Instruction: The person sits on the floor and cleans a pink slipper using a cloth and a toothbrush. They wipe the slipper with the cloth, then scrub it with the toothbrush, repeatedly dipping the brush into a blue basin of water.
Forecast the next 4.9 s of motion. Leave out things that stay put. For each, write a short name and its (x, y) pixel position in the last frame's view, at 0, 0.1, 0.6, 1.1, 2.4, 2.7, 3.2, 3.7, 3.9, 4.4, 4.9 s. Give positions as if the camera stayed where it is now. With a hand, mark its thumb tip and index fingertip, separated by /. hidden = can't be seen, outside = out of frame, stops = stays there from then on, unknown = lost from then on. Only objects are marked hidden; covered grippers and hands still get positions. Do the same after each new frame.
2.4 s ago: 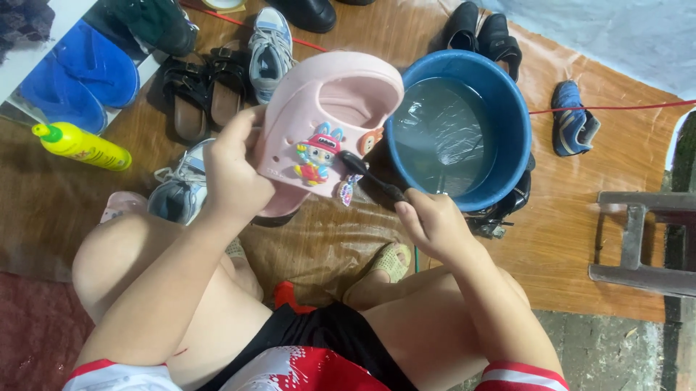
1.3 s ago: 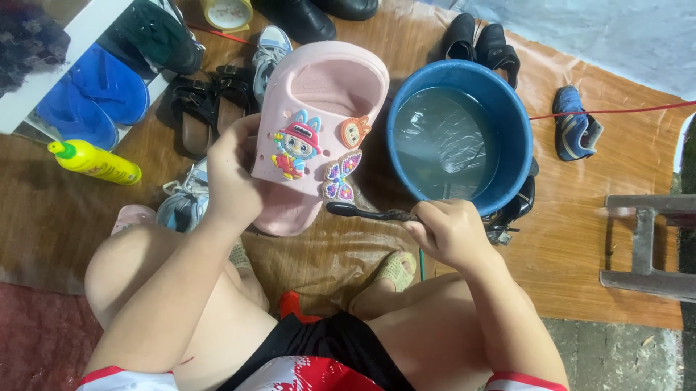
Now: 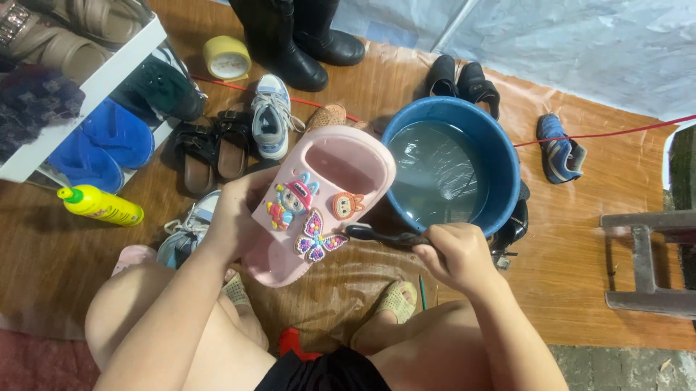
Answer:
pink slipper with cartoon charms: (319, 206) (318, 206) (312, 208) (310, 198) (289, 171) (297, 171) (307, 177) (302, 199) (292, 195) (288, 181) (311, 195)
black toothbrush: (396, 239) (398, 234) (400, 225) (381, 228) (367, 211) (361, 207) (367, 222) (367, 222) (362, 224) (343, 234) (365, 208)
left hand: (305, 211)/(303, 174) (306, 211)/(303, 174) (301, 210)/(296, 169) (292, 203)/(287, 165) (287, 196)/(267, 159) (301, 208)/(279, 170) (254, 202)/(286, 174) (263, 226)/(293, 164) (268, 221)/(277, 146) (286, 203)/(260, 136) (309, 224)/(296, 155)
right hand: (419, 243)/(428, 248) (420, 240)/(428, 247) (423, 235)/(430, 247) (399, 242)/(405, 253) (385, 230)/(404, 244) (374, 229)/(392, 247) (378, 241)/(394, 259) (378, 243)/(388, 261) (376, 242)/(393, 260) (370, 247)/(381, 251) (382, 233)/(390, 241)

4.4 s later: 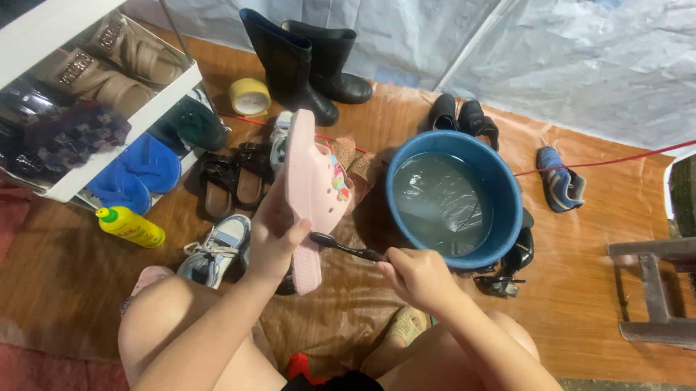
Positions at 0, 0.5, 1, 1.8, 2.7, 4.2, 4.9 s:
pink slipper with cartoon charms: (313, 199) (332, 212) (312, 202) (299, 190) (340, 206) (285, 188) (279, 184)
black toothbrush: (358, 252) (378, 228) (370, 235) (349, 255) (368, 211) (316, 264) (354, 230)
left hand: (312, 217)/(290, 161) (331, 237)/(320, 178) (304, 208)/(307, 177) (264, 189)/(294, 177) (338, 230)/(338, 205) (261, 197)/(283, 176) (260, 183)/(276, 173)
right hand: (384, 264)/(393, 269) (394, 251)/(401, 260) (387, 256)/(396, 264) (370, 273)/(386, 279) (372, 229)/(364, 257) (336, 279)/(345, 291) (376, 246)/(390, 250)

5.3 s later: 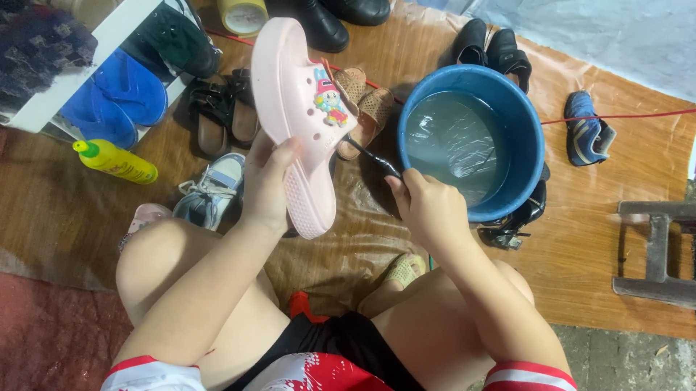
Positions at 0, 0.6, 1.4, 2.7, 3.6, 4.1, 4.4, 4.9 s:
pink slipper with cartoon charms: (299, 125) (291, 125) (301, 138) (301, 133) (301, 132) (308, 133) (308, 140) (278, 122)
black toothbrush: (374, 159) (360, 173) (357, 143) (375, 164) (345, 211) (350, 199) (341, 202) (336, 218)
left hand: (301, 133)/(292, 108) (296, 126)/(274, 98) (302, 105)/(288, 102) (305, 119)/(291, 95) (307, 115)/(287, 92) (316, 118)/(294, 94) (318, 120)/(296, 100) (253, 92)/(271, 85)
right hand: (392, 182)/(410, 195) (370, 194)/(387, 207) (371, 162)/(387, 171) (404, 184)/(412, 173) (369, 223)/(370, 211) (377, 215)/(381, 207) (365, 219)/(373, 215) (366, 213)/(372, 216)

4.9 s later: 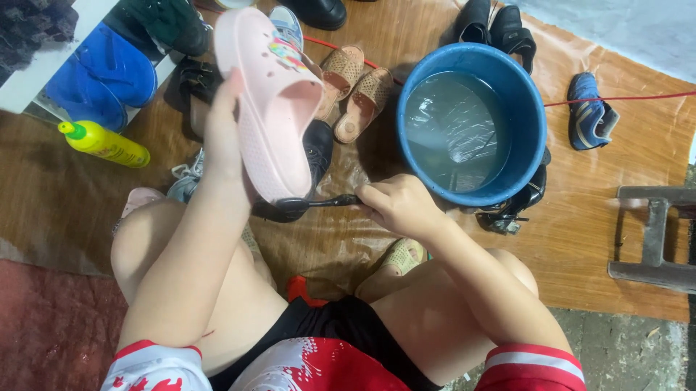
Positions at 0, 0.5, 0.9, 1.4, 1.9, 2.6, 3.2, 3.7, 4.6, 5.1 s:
pink slipper with cartoon charms: (270, 100) (255, 90) (243, 84) (306, 105) (357, 139) (359, 159) (362, 167) (372, 152) (365, 137) (359, 147)
black toothbrush: (333, 202) (340, 202) (361, 191) (374, 192) (399, 170) (432, 156) (429, 165) (457, 111) (442, 133) (440, 113)
left hand: (241, 66)/(262, 59) (192, 76)/(244, 40) (170, 80)/(239, 30) (285, 138)/(277, 80) (329, 189)/(346, 142) (312, 187)/(336, 171) (319, 194)/(356, 174) (344, 212)/(356, 125) (351, 203)/(352, 112) (324, 209)/(332, 119)
right hand: (363, 197)/(370, 200) (362, 199)/(370, 189) (383, 185)/(386, 187) (394, 201)/(393, 184) (419, 190)/(418, 162) (449, 167)/(455, 143) (449, 176)/(450, 148) (463, 144)/(462, 126) (455, 169)/(443, 151) (449, 148)/(424, 164)

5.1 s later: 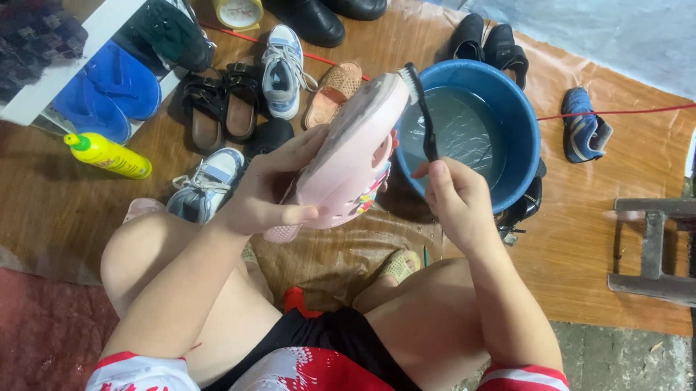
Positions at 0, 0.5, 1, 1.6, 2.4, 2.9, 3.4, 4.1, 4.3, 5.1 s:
pink slipper with cartoon charms: (348, 160) (307, 138) (315, 148) (267, 131) (256, 109) (237, 103) (289, 120) (263, 107) (300, 124) (313, 128)
black toothbrush: (428, 128) (438, 121) (400, 151) (345, 233) (334, 209) (335, 214) (353, 170) (331, 195) (345, 179) (358, 158)
left hand: (315, 219)/(323, 133) (256, 146)/(308, 128) (255, 108)/(322, 114) (210, 109)/(276, 96) (281, 134)/(247, 92) (250, 123)/(224, 91) (323, 153)/(292, 118) (270, 115)/(255, 87) (306, 135)/(284, 103) (330, 157)/(311, 114)
right hand: (438, 161)/(414, 177) (440, 155)/(414, 162) (404, 183)/(392, 181) (361, 245)/(363, 232) (354, 226)/(367, 226) (361, 228)/(367, 227) (369, 195)/(374, 181) (352, 224)/(365, 229) (356, 205)/(369, 212) (364, 190)/(378, 196)

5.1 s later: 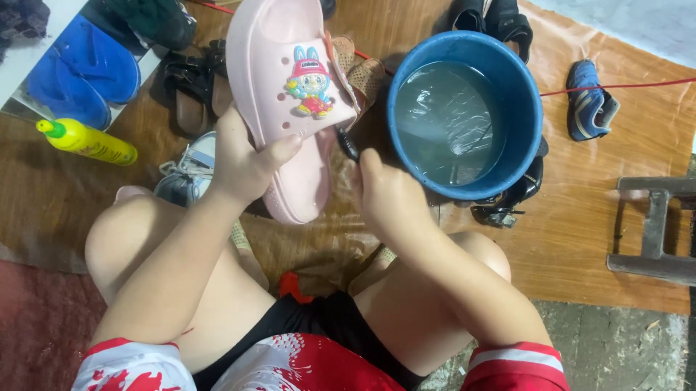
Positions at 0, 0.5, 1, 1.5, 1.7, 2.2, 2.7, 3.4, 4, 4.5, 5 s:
pink slipper with cartoon charms: (289, 106) (291, 111) (299, 108) (242, 82) (164, 36) (249, 98) (298, 126) (203, 72) (215, 78) (219, 73) (229, 65)
black toothbrush: (344, 139) (323, 156) (324, 78) (310, 145) (294, 171) (400, 130) (435, 135) hidden hidden (435, 162) (480, 145)
left hand: (308, 138)/(288, 91) (314, 157)/(287, 112) (318, 171)/(282, 132) (276, 139)/(233, 100) (218, 93)/(165, 58) (257, 111)/(235, 78) (299, 116)/(289, 106) (145, 79)/(179, 17) (161, 93)/(172, 83) (161, 90)/(198, 50) (176, 87)/(224, 57)
right hand: (351, 172)/(366, 179) (329, 181)/(342, 184) (330, 160)/(332, 166) (316, 173)/(332, 179) (322, 199)/(336, 200) (415, 160)/(439, 174) (443, 163)/(445, 157) (437, 131)/(444, 126) (428, 169)/(430, 171) (428, 174)/(433, 174) (492, 160)/(485, 167)

